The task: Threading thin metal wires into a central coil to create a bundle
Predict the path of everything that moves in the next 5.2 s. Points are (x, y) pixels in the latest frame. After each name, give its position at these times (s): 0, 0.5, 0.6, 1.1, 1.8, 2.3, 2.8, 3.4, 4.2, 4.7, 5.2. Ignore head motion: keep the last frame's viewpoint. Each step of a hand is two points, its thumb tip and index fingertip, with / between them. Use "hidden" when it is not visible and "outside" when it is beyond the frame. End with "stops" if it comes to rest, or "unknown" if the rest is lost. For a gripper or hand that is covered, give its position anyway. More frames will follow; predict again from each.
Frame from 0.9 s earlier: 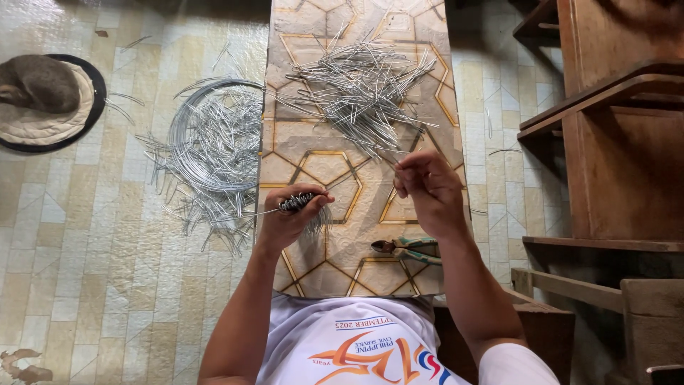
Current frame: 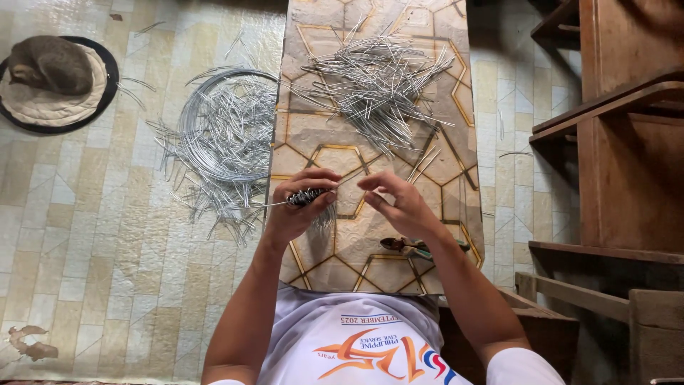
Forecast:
wire bundle coiled on a central wire: (307, 197) (322, 199) (320, 199) (320, 203) (317, 198) (329, 206) (330, 203) (312, 198) stops
short bent metal wire: (423, 165) (423, 165) (423, 165) (423, 165) (423, 165) (423, 165) (423, 165) (415, 171) (409, 162) (383, 176) hidden
left hand: (338, 195)/(338, 185) (354, 207)/(351, 192) (349, 204)/(348, 192) (348, 209)/(345, 198) (345, 200)/(343, 191) (353, 209)/(354, 198) (354, 216)/(354, 175) (347, 195)/(347, 191) (346, 195)/(345, 192) (343, 192)/(341, 189) (341, 197)/(340, 188)
right hand: (362, 196)/(358, 182) (362, 176)/(359, 180) (361, 178)/(361, 184) (323, 240)/(330, 171) (356, 211)/(365, 213) (376, 195)/(366, 200) (374, 184)/(366, 197) (419, 181)/(406, 173) (424, 173)/(435, 173) (377, 181)/(385, 176) (368, 176)/(374, 164)

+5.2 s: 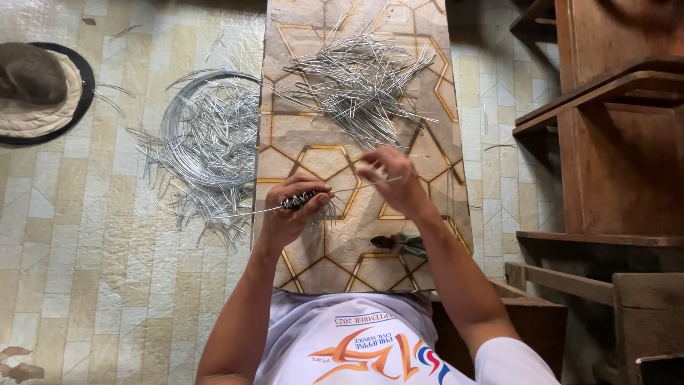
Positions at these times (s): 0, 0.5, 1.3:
short bent metal wire: hidden (385, 121) (408, 137)
right hand: (356, 173)/(362, 160) (387, 131)/(390, 129) (416, 156)/(423, 148)

